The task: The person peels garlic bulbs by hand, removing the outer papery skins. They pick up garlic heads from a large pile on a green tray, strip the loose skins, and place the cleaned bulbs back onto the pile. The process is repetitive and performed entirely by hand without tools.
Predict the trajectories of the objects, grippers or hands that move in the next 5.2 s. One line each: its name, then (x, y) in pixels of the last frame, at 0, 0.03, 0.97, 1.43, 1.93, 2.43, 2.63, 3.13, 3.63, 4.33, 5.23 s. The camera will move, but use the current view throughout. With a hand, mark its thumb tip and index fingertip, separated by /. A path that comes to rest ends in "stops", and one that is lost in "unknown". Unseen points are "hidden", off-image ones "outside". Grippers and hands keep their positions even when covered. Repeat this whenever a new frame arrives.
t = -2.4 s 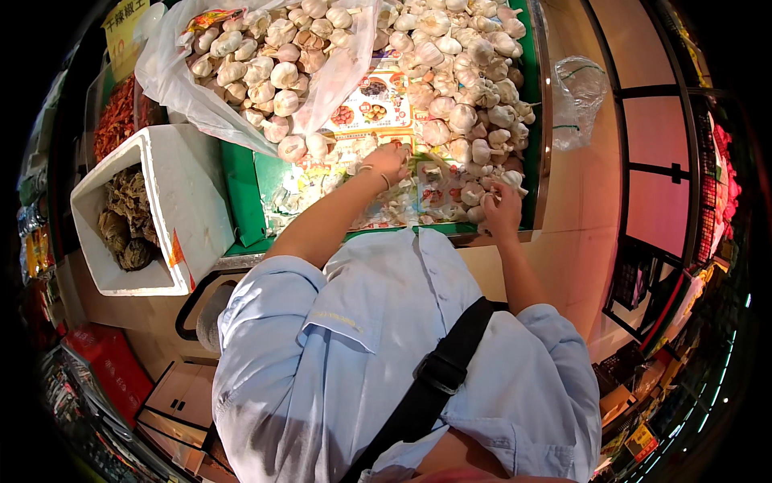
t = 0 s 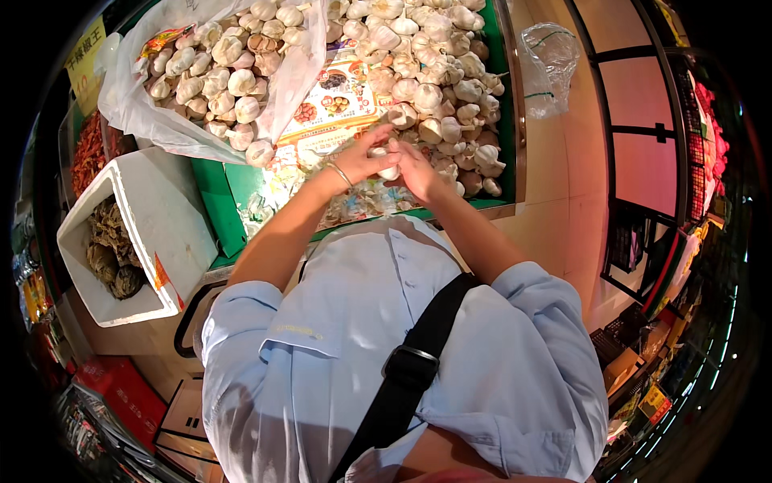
round white garlic bulb: (388, 170) (388, 173) (370, 201) (365, 206) (362, 200) (360, 214) (359, 210) (357, 209) (353, 209) (340, 196) hidden
small white garlic bulb: (378, 153) (378, 156) (387, 175) (380, 181) (378, 175) (374, 192) (383, 186) (387, 185) (385, 192) (369, 167) hidden
large cream garlic bulb: hidden hidden hidden (426, 155) (418, 166) (386, 173) (369, 174) (366, 173) (366, 176) (346, 156) hidden
white garlic bulb with stem: hidden hidden hidden hidden (454, 159) (454, 159) (446, 159) (427, 158) (390, 166) (370, 136) hidden
left hand: (385, 145)/(381, 125) (391, 150)/(389, 131) (372, 174)/(394, 160) (364, 164)/(386, 168) (368, 162)/(380, 160) (374, 168)/(391, 181) (361, 160)/(387, 169) (362, 160)/(391, 162) (366, 161)/(398, 170) (340, 132)/(377, 126) (207, 15)/(223, 15)
right hand: (399, 145)/(391, 152) (396, 146)/(386, 153) (408, 171)/(413, 156) (432, 174)/(446, 158) (431, 150)/(408, 154) (381, 183)/(385, 163) (435, 160)/(442, 144) (438, 141)/(418, 146) (391, 144)/(381, 142) (385, 131)/(376, 120) (416, 118)/(413, 115)

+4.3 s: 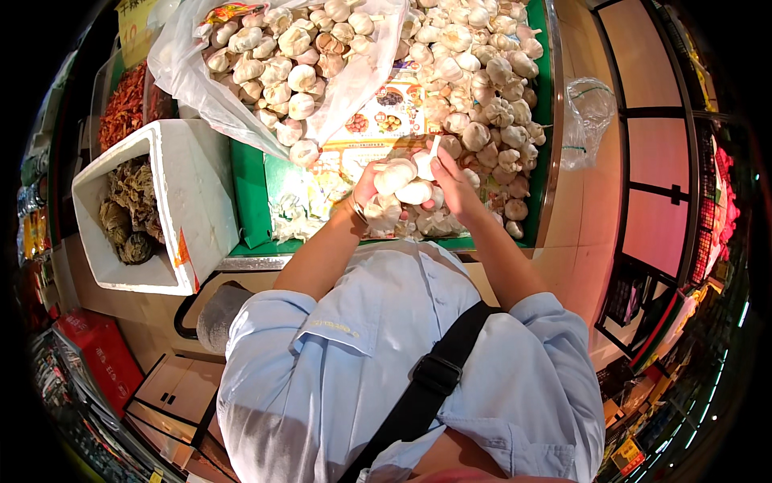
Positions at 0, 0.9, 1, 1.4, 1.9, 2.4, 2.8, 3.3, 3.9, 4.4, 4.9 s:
white garlic bulb: (433, 204) (433, 204) (433, 204) (433, 204) (433, 204) (465, 197) (486, 203) (408, 188) (438, 217) (430, 218) (434, 226)
white garlic bulb: hidden hidden hidden hidden hidden hidden hidden (448, 201) (466, 197) (447, 203) (451, 218)
white garlic bulb with stem: hidden hidden hidden hidden (469, 218) (461, 224) (486, 227) (481, 226) (475, 224) (468, 212) (450, 198)
left hand: (394, 153)/(428, 154) outside/(293, 4) outside/(296, 2) (393, 95)/(395, 94) (416, 203)/(425, 190) (463, 188)/(465, 174) (417, 228)/(428, 213) (401, 168)/(406, 170) (442, 200)/(455, 184) (440, 192)/(449, 187) (441, 186)/(456, 197)
right hand: (436, 161)/(427, 147) (464, 154)/(459, 148) (465, 158)/(460, 152) (462, 215)/(466, 202) (464, 216)/(469, 211) (469, 191)/(448, 191) (476, 201)/(477, 196) (446, 212)/(453, 198) (477, 192)/(458, 189) (476, 178)/(468, 178) (462, 191)/(458, 185)

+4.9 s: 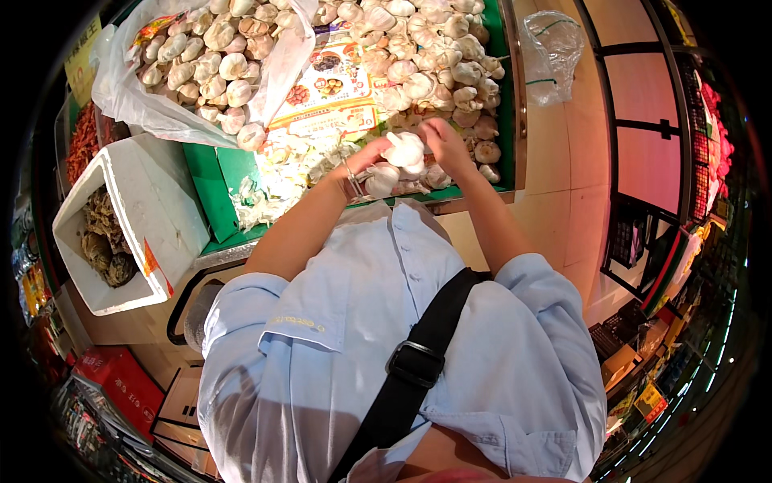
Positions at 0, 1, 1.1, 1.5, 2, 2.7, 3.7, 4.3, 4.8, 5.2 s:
white garlic bulb: (381, 180) (347, 183) (345, 184) (343, 180) hidden hidden hidden hidden hidden hidden
white garlic bulb: (410, 170) (376, 168) (373, 169) (371, 163) hidden hidden hidden hidden hidden hidden
white garlic bulb with stem: (405, 150) (362, 149) (358, 151) (355, 147) (158, 38) hidden hidden hidden hidden hidden
round white garlic bulb: hidden (419, 148) (419, 148) (422, 152) (427, 158) (384, 132) hidden hidden hidden hidden
pinkish garlic bulb: hidden hidden hidden hidden hidden hidden hidden (444, 175) (385, 185) (388, 184)
yellowish garlic bulb: hidden hidden hidden hidden hidden hidden hidden (463, 157) (429, 172) (428, 172)
left hand: (392, 138)/(412, 148) (349, 144)/(371, 151) (347, 147)/(370, 152) (340, 141)/(363, 144) (162, 33)/(162, 33) (320, 74)/(312, 65) (203, 45)/(226, 37) (367, 164)/(369, 157) (387, 161)/(391, 154) (386, 171)/(397, 161)
right hand: (420, 141)/(416, 136) (439, 173)/(444, 168) (448, 163)/(448, 158) (406, 177)/(415, 162) (424, 163)/(433, 156) (396, 130)/(400, 124) (456, 153)/(466, 141) (454, 167)/(470, 148) (428, 185)/(433, 163) (426, 178)/(432, 162)

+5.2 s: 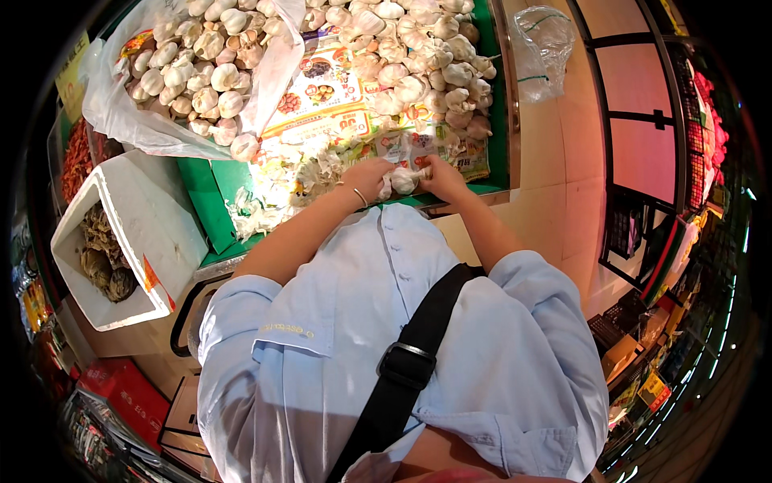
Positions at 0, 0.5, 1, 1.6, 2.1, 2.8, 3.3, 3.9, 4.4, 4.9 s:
pinkish garlic bulb: (384, 187) (379, 172) (373, 153) (326, 128) (363, 175) (341, 175) (340, 181) (339, 186) (334, 181) (331, 175)
yellowish garlic bulb: (423, 174) (425, 164) (420, 152) (389, 141) (375, 149) (353, 150) (351, 154) (353, 161) (339, 153) (327, 142)
white garlic bulb with stem: (403, 180) (403, 180) (403, 180) (403, 180) (403, 180) (403, 180) hidden hidden (378, 164) (355, 143)
left hand: (381, 175)/(392, 165) (379, 197)/(390, 182) (363, 139)/(379, 138) (323, 119)/(326, 113) (359, 148)/(384, 146) (336, 139)/(361, 141) (336, 136)/(367, 140) (335, 147)/(356, 148) (322, 142)/(350, 145) (305, 127)/(343, 124)
right hand: (421, 180)/(427, 164) (432, 146)/(421, 156) (428, 139)/(412, 141) (398, 144)/(390, 131) (377, 157)/(375, 136) (404, 170)/(410, 149) (393, 154)/(388, 152) (366, 145)/(368, 145) (383, 163)/(388, 153) (366, 143)/(369, 131)

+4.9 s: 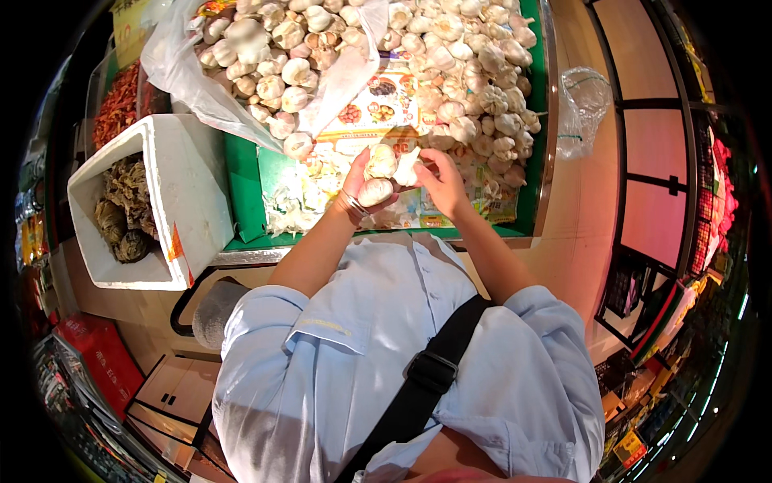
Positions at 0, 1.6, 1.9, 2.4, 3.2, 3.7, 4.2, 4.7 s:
white garlic bulb: hidden hidden (439, 205) (410, 194) (413, 189) (343, 37) (342, 7) hidden
white garlic bulb: hidden (322, 214) (322, 214) (322, 214) (298, 184) (272, 16) hidden hidden
small white garlic bulb: (298, 146) (309, 129) (316, 130) (319, 131) (322, 138) hidden hidden hidden
left hand: (363, 141)/(399, 147) (317, 153)/(314, 129) (321, 147)/(320, 120) (323, 152)/(328, 123) (327, 150)/(323, 128) (272, 32)/(254, 29) (311, 33)/(297, 24) (253, 172)/(282, 149)
right hand: (416, 169)/(419, 159) (419, 205)/(419, 185) (444, 218)/(441, 188) (392, 182)/(390, 176) (395, 173)/(381, 162) (350, 13)/(334, 17) outside (415, 64)/(409, 65)

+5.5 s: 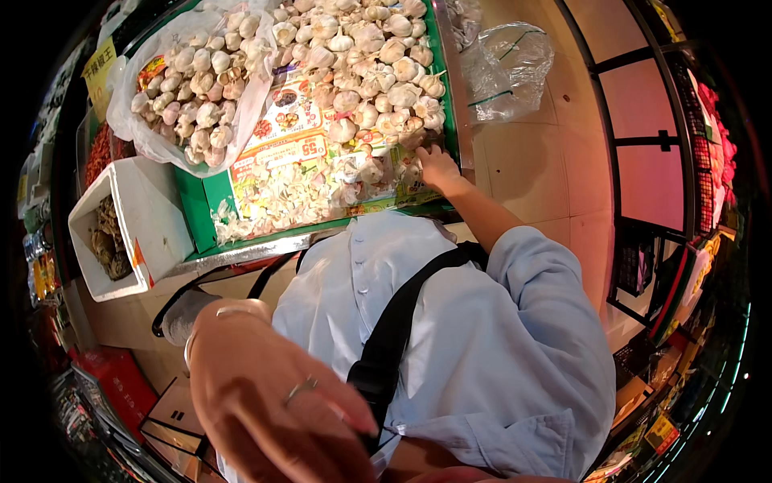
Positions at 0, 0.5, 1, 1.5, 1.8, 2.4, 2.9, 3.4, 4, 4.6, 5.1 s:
small white garlic bulb: (370, 173) (383, 174) (368, 192) (339, 203) (348, 205) (339, 198) (341, 207) (343, 187) (174, 91) hidden hidden
large beige garlic bulb: (411, 170) (418, 170) (383, 161) (352, 175) (357, 183) (350, 172) (363, 179) (369, 159) (178, 67) hidden hidden
small cream garlic bulb: hidden hidden hidden (409, 138) (370, 163) (337, 176) (338, 178) (338, 156) (158, 83) hidden hidden
white garlic bulb: hidden hidden hidden hidden hidden (406, 180) (386, 155) (362, 137) hidden hidden hidden
left hand: (261, 468)/outside (382, 185)/(381, 162) (374, 174)/(377, 152) (341, 166)/(360, 162) (348, 168)/(358, 168) (333, 162)/(348, 157) (336, 168)/(362, 150) (331, 142)/(365, 128) (147, 92)/(161, 76) (142, 84)/(151, 81) (203, 132)/(207, 129)
right hand: (428, 172)/(426, 153) (419, 165)/(413, 161) (397, 151)/(383, 149) (407, 151)/(408, 131) (374, 176)/(375, 160) (410, 184)/(406, 170) (390, 143)/(377, 144) (372, 124)/(361, 125) (413, 124)/(408, 128) (416, 134)/(414, 133) (432, 154)/(427, 140)

